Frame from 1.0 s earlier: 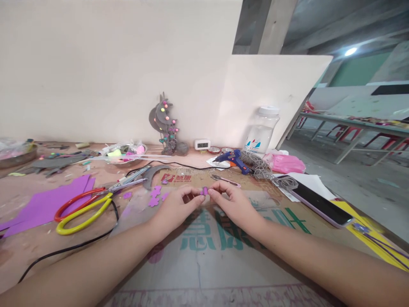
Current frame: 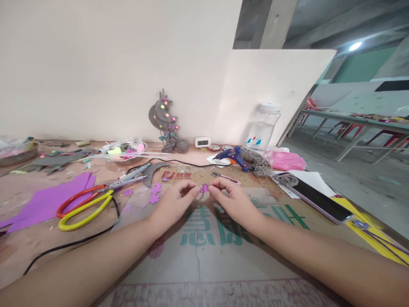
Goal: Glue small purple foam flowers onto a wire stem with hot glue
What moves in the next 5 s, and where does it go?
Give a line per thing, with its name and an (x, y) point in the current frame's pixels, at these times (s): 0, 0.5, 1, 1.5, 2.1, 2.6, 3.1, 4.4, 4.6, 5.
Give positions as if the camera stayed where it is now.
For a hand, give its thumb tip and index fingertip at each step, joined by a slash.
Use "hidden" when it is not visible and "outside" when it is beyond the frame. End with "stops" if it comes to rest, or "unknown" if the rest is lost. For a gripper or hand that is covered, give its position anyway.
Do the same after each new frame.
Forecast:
purple foam flower on wire stem: (204, 188) (205, 191) (206, 191) (206, 194) (207, 197) (203, 189) stops
left hand: (200, 188)/(200, 193) (200, 189)/(202, 192) (197, 186)/(200, 189) (201, 191)/(204, 194) (203, 191)/(203, 196) (200, 188)/(200, 194) (199, 186)/(199, 192) (191, 179)/(190, 191) (196, 185)/(196, 187) (199, 186)/(199, 194)

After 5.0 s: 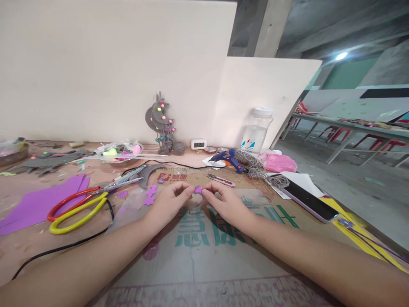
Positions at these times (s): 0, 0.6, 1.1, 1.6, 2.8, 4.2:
blue hot glue gun: (228, 156) (228, 156) (227, 157) (245, 146) (231, 200) (230, 199)
right hand: (203, 190)/(204, 198) (226, 164)/(232, 173) (233, 169)/(233, 159) (233, 155)/(232, 161) (220, 208)/(224, 206) (219, 208)/(229, 208)

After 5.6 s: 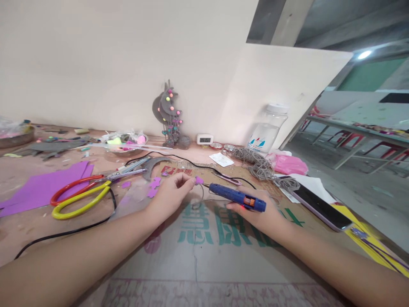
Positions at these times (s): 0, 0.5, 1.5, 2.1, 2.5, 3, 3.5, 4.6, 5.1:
purple foam flower on wire stem: (199, 181) (199, 182) (199, 182) (200, 182) (202, 184) (205, 190) (207, 192) (203, 188) (203, 186)
blue hot glue gun: (239, 198) (239, 198) (242, 150) (238, 153) stops
left hand: (196, 179)/(192, 188) (196, 179)/(193, 188) (197, 179)/(194, 188) (197, 180)/(195, 189) (198, 182)/(196, 190) (203, 189)/(199, 196) (203, 191)/(201, 199) (201, 188)/(201, 192) (202, 186)/(202, 190)
right hand: (227, 204)/(237, 206) (226, 204)/(237, 206) (238, 156)/(240, 155) (235, 175)/(239, 172) (207, 197)/(212, 189) (212, 188)/(208, 188) (209, 188)/(209, 194) (210, 187)/(208, 183) (205, 192)/(205, 190)

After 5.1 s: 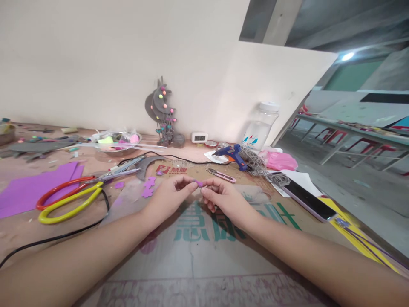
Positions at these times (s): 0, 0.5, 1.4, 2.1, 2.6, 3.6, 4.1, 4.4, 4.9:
purple foam flower on wire stem: (199, 184) (200, 185) (199, 181) (199, 186) (200, 185) (200, 193) (201, 188) stops
left hand: (197, 184)/(197, 188) (198, 183)/(198, 191) (200, 185)/(194, 191) (203, 192)/(195, 196) (200, 185)/(199, 187) (202, 192)/(205, 193) (194, 179)/(198, 182) (191, 175)/(197, 187) (198, 184)/(193, 199)
right hand: (200, 190)/(200, 188) (200, 189)/(201, 193) (208, 182)/(209, 180) (204, 188)/(200, 189) (205, 186)/(203, 190) (205, 190)/(202, 195) (207, 187)/(205, 191) stops

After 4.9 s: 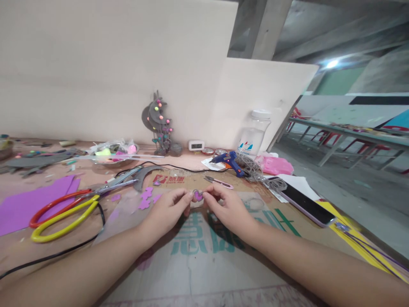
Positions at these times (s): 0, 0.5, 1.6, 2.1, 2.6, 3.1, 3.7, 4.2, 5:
left hand: (194, 193)/(190, 209) (195, 198)/(192, 212) (188, 187)/(191, 195) (192, 191)/(190, 203) (196, 197)/(190, 210) (196, 198)/(195, 201) (194, 198)/(195, 203) (195, 197)/(195, 206) (195, 203)/(194, 205)

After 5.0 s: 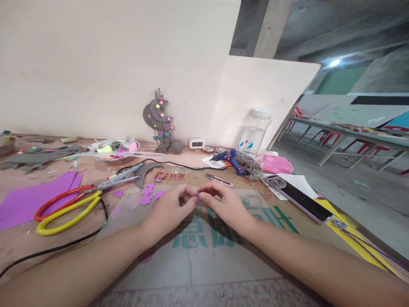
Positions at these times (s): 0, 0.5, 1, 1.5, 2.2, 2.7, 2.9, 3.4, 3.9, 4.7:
left hand: (196, 199)/(195, 201) (195, 196)/(194, 200) (199, 198)/(197, 192) (195, 191)/(195, 196) (192, 187)/(194, 197) (195, 191)/(196, 199) (192, 187)/(197, 194) (194, 189)/(194, 196) (193, 187)/(198, 189) (198, 195)/(199, 199)
right hand: (200, 193)/(198, 193) (207, 184)/(202, 188) (203, 188)/(203, 195) (201, 192)/(202, 198) (203, 190)/(204, 199) (202, 191)/(203, 200) (202, 190)/(204, 199) (203, 189)/(203, 197) stops

